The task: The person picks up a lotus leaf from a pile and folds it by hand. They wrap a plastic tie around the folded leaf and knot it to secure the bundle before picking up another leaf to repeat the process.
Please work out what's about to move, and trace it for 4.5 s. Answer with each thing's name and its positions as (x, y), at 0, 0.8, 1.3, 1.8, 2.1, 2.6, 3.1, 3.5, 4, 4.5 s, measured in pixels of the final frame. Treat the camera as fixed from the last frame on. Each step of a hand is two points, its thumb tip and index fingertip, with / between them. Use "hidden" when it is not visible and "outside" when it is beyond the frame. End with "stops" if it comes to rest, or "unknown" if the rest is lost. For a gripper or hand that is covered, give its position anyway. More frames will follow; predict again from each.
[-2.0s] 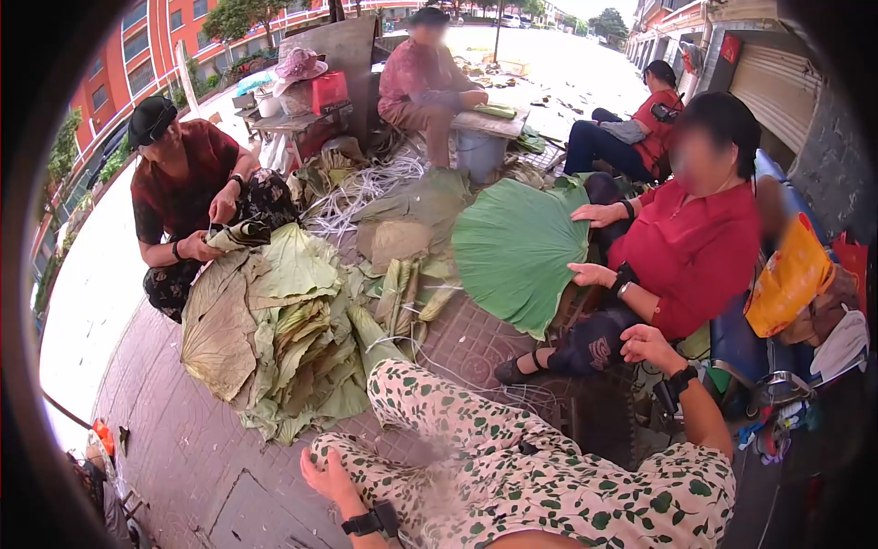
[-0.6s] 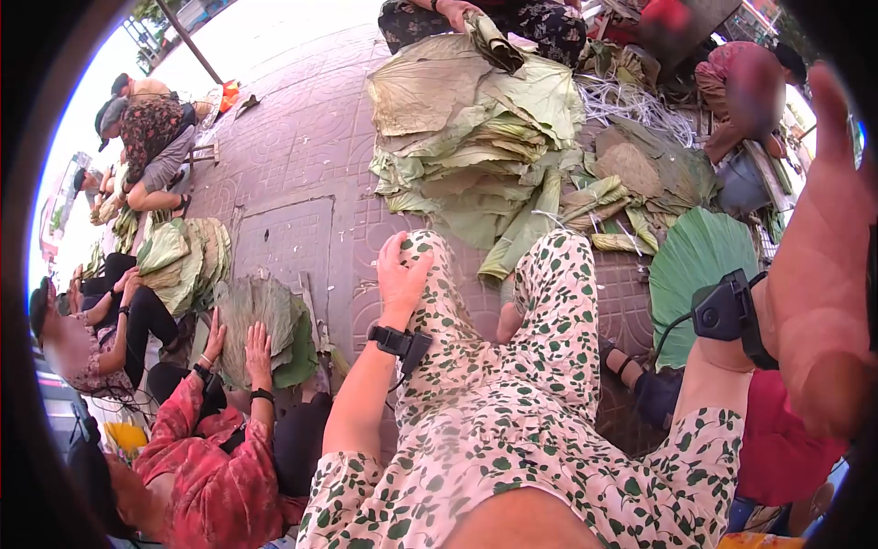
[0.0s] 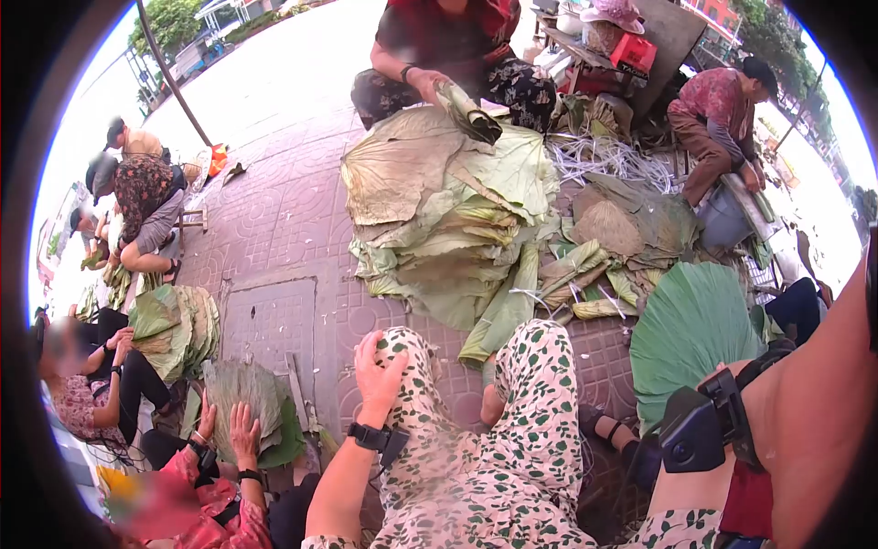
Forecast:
rolled lotus leaf bundle: (508, 302) (508, 302) (508, 302) (508, 302) (508, 302) (508, 302) (508, 302) (508, 302) (522, 291) (503, 321)
left hand: (402, 357)/(381, 335) (399, 354)/(378, 332) (404, 355)/(383, 334) (390, 357)/(366, 336) (370, 364)/(346, 345) (386, 376)/(358, 354) (507, 337)/(498, 318) (509, 346)/(493, 330) (517, 349)/(505, 339) (499, 313)/(504, 302)

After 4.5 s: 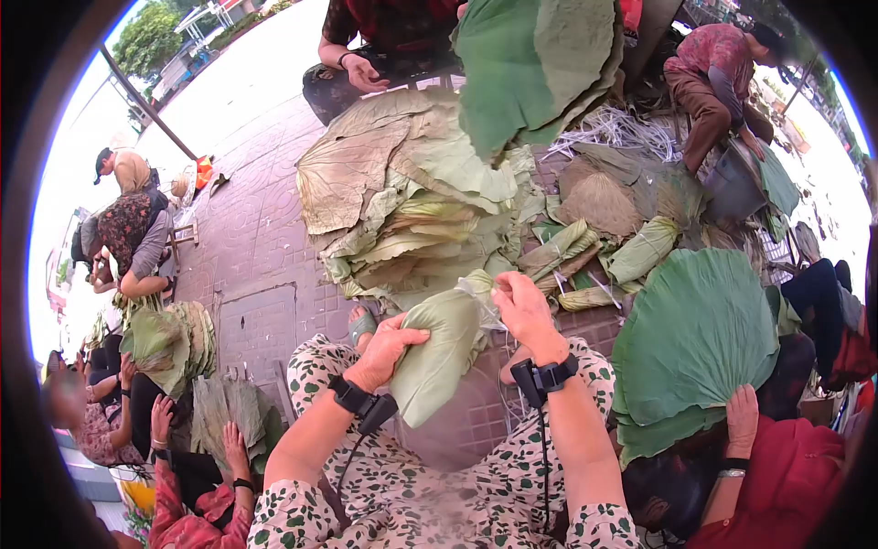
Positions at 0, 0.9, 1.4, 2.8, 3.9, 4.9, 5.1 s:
rolled lotus leaf bundle: (439, 343) (423, 322) (427, 327) (411, 321) (365, 317) (415, 281) (419, 281)
white plastic tie: (480, 299) (421, 318) (412, 324) (415, 305) (588, 312) hidden hidden
left hand: (428, 337)/(438, 322) (419, 337)/(420, 320) (424, 338)/(426, 320) (397, 331)/(399, 314) (318, 316)/(332, 299) (398, 327)/(380, 285) (408, 330)/(386, 285)
right hand: (494, 296)/(500, 279) (441, 323)/(448, 291) (437, 322)/(440, 307) (448, 297)/(446, 286) (609, 306)/(607, 297) (379, 315)/(385, 282) (390, 315)/(394, 281)

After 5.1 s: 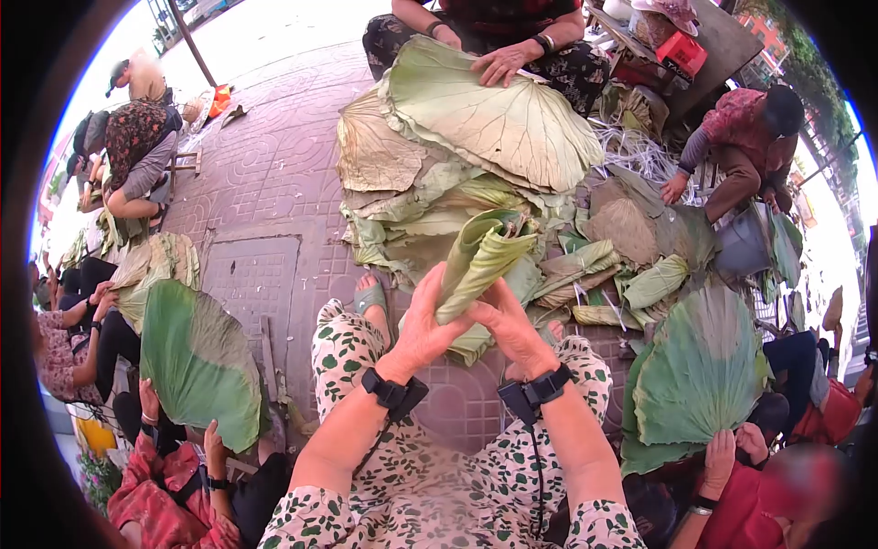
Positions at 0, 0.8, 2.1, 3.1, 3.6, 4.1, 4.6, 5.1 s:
rolled lotus leaf bundle: (476, 268) (470, 299) (470, 344) (478, 357) (462, 376) (468, 272) (473, 292) (456, 272)
left hand: (470, 319)/(455, 267) (434, 290)/(432, 277) (439, 328)/(447, 312) (445, 351)/(445, 337) (429, 349)/(428, 322) (373, 279)/(355, 263) (438, 317)/(432, 299) (466, 352)/(468, 327)
right hand: (471, 303)/(468, 265) (483, 293)/(476, 277) (485, 342)/(476, 322) (473, 354)/(467, 337) (459, 354)/(455, 341) (546, 289)/(546, 270) (538, 276)/(528, 273) (501, 288)/(503, 273)

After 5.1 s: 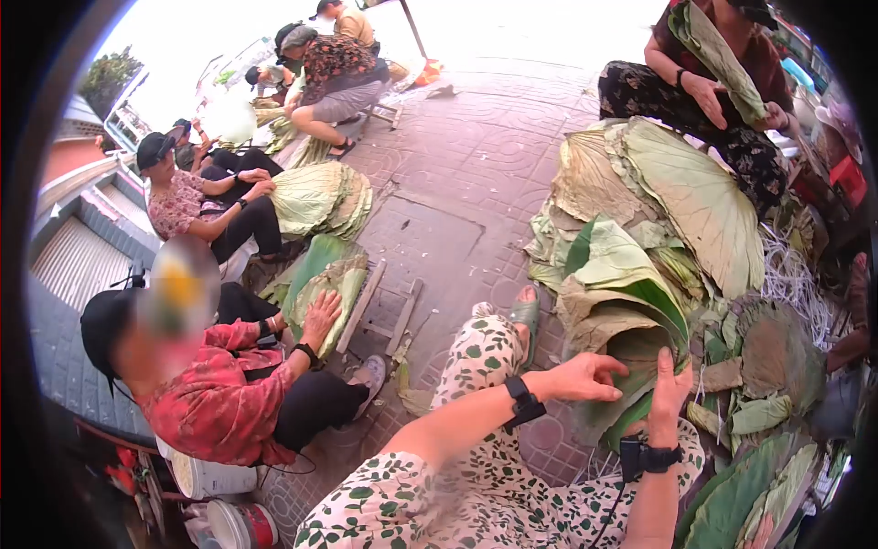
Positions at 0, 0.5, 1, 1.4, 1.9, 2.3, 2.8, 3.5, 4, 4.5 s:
rolled lotus leaf bundle: (620, 323) (572, 380) (608, 358) (672, 339) (789, 375) (831, 165) (662, 189) (686, 231) stops
left hand: (615, 392)/(623, 372) (586, 333)/(573, 298) (566, 337)/(563, 315) (498, 356)/(485, 316) (499, 344)/(493, 313) (500, 343)/(495, 313) (501, 341)/(497, 311) (493, 344)/(485, 316) (501, 339)/(498, 315) (521, 342)/(516, 315)
right hand: (667, 349)/(671, 339) (613, 391)/(617, 375) (683, 364)/(677, 348) (743, 388)/(733, 368) (814, 411)/(818, 410) (800, 224)/(818, 215) (647, 258)/(646, 222) (722, 353)/(727, 335) (664, 450)/(669, 446) (647, 407)/(649, 401)

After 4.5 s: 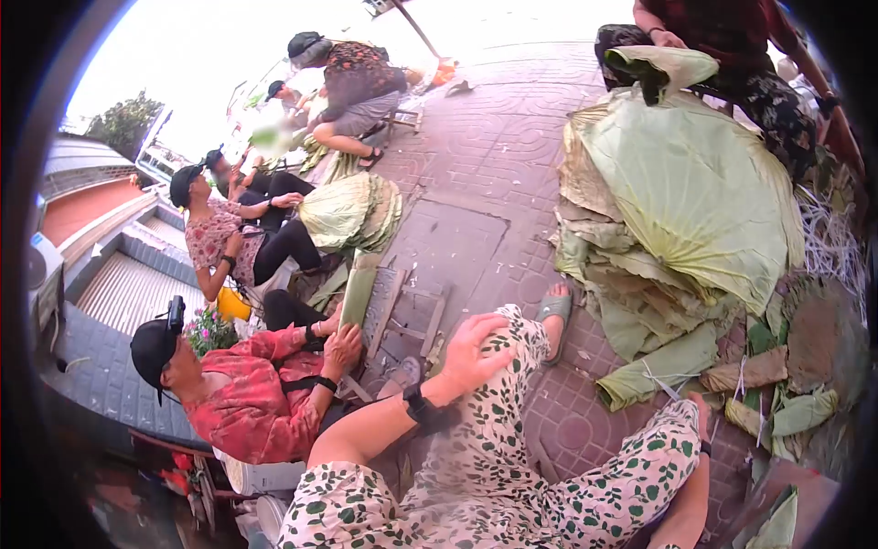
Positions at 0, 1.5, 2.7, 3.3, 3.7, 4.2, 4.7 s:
rolled lotus leaf bundle: (658, 369) (658, 369) (632, 321) (633, 316) (622, 311) (624, 311) (640, 310)
white plastic tie: (661, 380) (721, 384) (652, 335) (647, 335) (645, 338) (641, 339) (672, 341)
left hand: (510, 351)/(505, 323) (509, 352)/(503, 326) (630, 334)/(639, 340) (626, 324)/(635, 329) (620, 327)/(623, 322) (619, 337)/(620, 325) (627, 352)/(627, 336)
right hand: (682, 405)/(686, 398) (729, 370)/(730, 370) (654, 347)/(670, 323) (672, 327)/(666, 342) (678, 330)/(680, 338) (661, 334)/(669, 331) (680, 322)/(682, 334)

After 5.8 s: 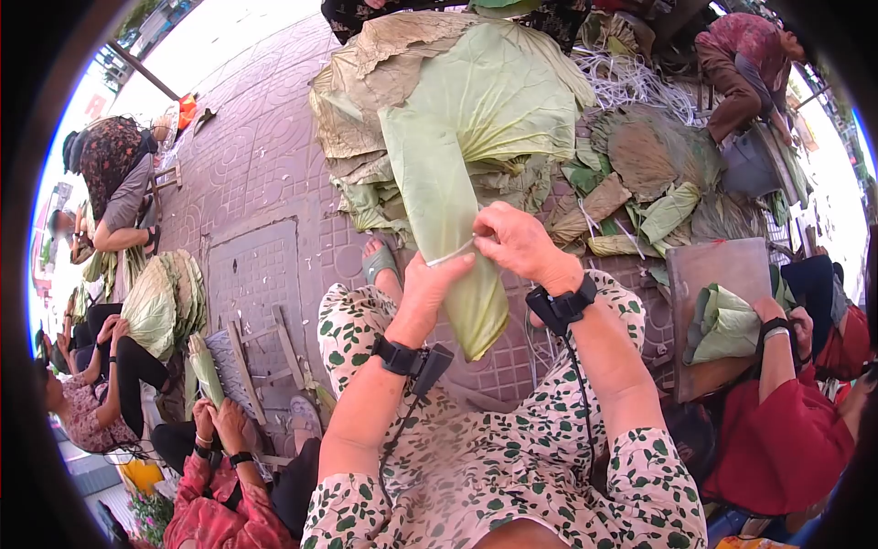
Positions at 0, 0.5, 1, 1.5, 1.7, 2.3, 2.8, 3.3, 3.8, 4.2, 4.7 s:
rolled lotus leaf bundle: (443, 231) (432, 222) (450, 220) (419, 227) (410, 228) (439, 218) (466, 198) (475, 177) (491, 193) (478, 198) (526, 176)
white plastic tie: (460, 251) (491, 204) (544, 198) (585, 239) (629, 286) (591, 251) hidden hidden hidden hidden hidden
left hand: (468, 255)/(456, 240) (452, 245)/(451, 233) (421, 262)/(451, 244) (372, 246)/(400, 227) (370, 242)/(400, 218) (430, 248)/(454, 231) (451, 227)/(456, 219) (434, 224)/(443, 214) (484, 274)/(434, 205) (401, 225)/(407, 210) (449, 243)/(463, 229)
right hand: (480, 244)/(482, 231) (506, 197)/(508, 195) (595, 166)/(593, 170) (716, 266)/(712, 266) (686, 323)/(685, 322) (612, 270)/(612, 241) (507, 245)/(498, 226) (543, 233)/(535, 211) (544, 221)/(538, 208) (537, 222)/(531, 207) (573, 220)/(561, 199)

